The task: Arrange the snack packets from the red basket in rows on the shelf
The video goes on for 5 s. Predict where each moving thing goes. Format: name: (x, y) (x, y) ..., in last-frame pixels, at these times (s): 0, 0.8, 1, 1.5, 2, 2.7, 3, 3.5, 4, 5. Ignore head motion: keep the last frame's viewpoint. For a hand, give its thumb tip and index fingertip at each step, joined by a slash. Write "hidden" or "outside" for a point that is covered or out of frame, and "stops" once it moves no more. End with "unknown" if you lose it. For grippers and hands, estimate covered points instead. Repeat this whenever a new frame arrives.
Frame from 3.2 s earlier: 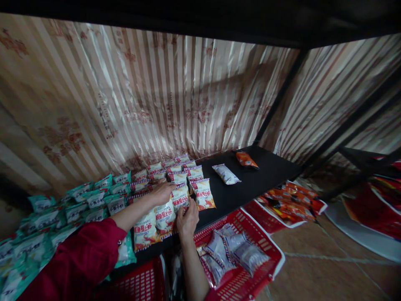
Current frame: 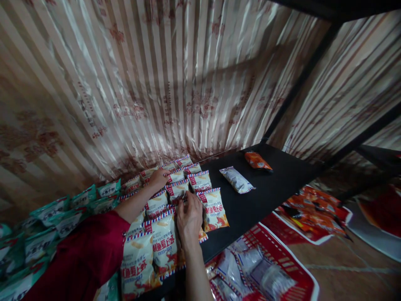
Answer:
left hand: (167, 177)/(170, 174) (165, 179)/(170, 177) (165, 176)/(169, 175) (179, 163)/(181, 164) (183, 165)/(184, 164) unknown
right hand: (184, 201)/(186, 192) (184, 201)/(184, 194) (184, 201)/(184, 194) (184, 201)/(184, 194) (183, 201)/(183, 194) (183, 201)/(183, 194) (184, 200)/(184, 194) (187, 208)/(188, 196) (193, 215)/(190, 202) (224, 218)/(225, 206)

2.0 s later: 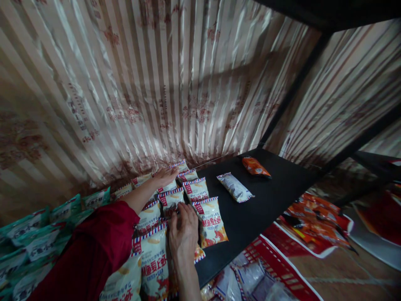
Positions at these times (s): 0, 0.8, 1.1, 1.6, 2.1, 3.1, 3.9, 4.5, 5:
right hand: (177, 213)/(177, 204) (177, 213)/(177, 205) (178, 212)/(178, 204) (181, 221)/(182, 208) (187, 230)/(184, 215) (222, 232)/(222, 216) (218, 228)/(215, 213) (216, 228)/(211, 218) (223, 210)/(218, 202)

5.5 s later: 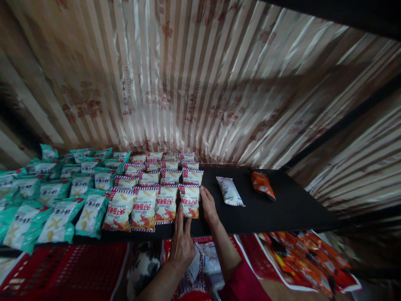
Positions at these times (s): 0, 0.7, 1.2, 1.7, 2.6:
right hand: (201, 188)/(198, 186) (197, 186)/(197, 180) (197, 187)/(193, 185) (206, 181)/(204, 179) (193, 186)/(193, 178)

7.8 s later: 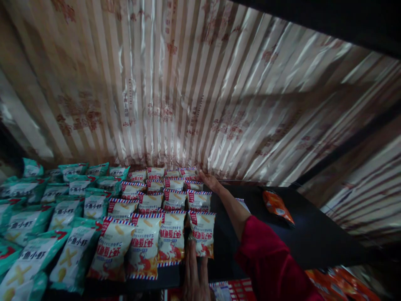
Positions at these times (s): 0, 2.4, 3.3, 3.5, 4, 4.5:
left hand: (204, 280)/(207, 253) (201, 285)/(209, 261) outside/(188, 277) outside/(187, 278) outside/(186, 275) outside/(186, 275)
right hand: (199, 174)/(197, 177) (201, 169)/(198, 173) (214, 248)/(214, 235) (214, 244)/(213, 232) (212, 241)/(205, 235) (211, 242)/(205, 235)

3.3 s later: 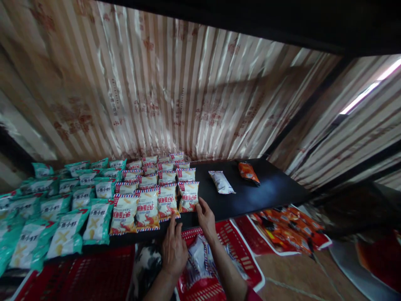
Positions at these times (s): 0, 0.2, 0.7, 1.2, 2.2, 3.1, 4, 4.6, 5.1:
left hand: (176, 238)/(181, 223) (176, 239)/(181, 224) (174, 239)/(180, 223) (176, 238)/(180, 223) (176, 236)/(181, 224) (182, 237)/(187, 225) (187, 246)/(191, 233) (192, 286)/(196, 269) unknown
right hand: (198, 203)/(198, 197) (197, 200)/(198, 195) (196, 199)/(192, 198) (195, 200)/(193, 198) (204, 183)/(196, 182) (200, 172)/(191, 176) (205, 212)/(202, 205) (196, 257)/(191, 249) (213, 295)/(204, 290)

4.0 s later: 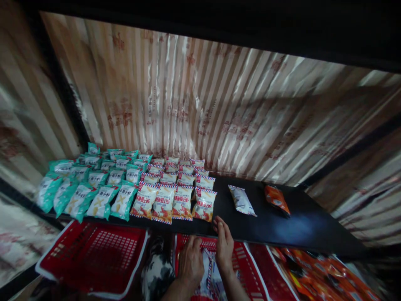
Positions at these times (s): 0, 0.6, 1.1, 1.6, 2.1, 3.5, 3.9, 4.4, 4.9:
left hand: (196, 251)/(202, 241) (194, 292)/(201, 278) unknown
right hand: (221, 224)/(218, 217) (203, 266)/(199, 257) outside (202, 297)/(194, 288) (168, 235)/(164, 229) (147, 208)/(146, 201) (152, 200)/(153, 194) (157, 192)/(156, 189) (150, 177)/(152, 178)

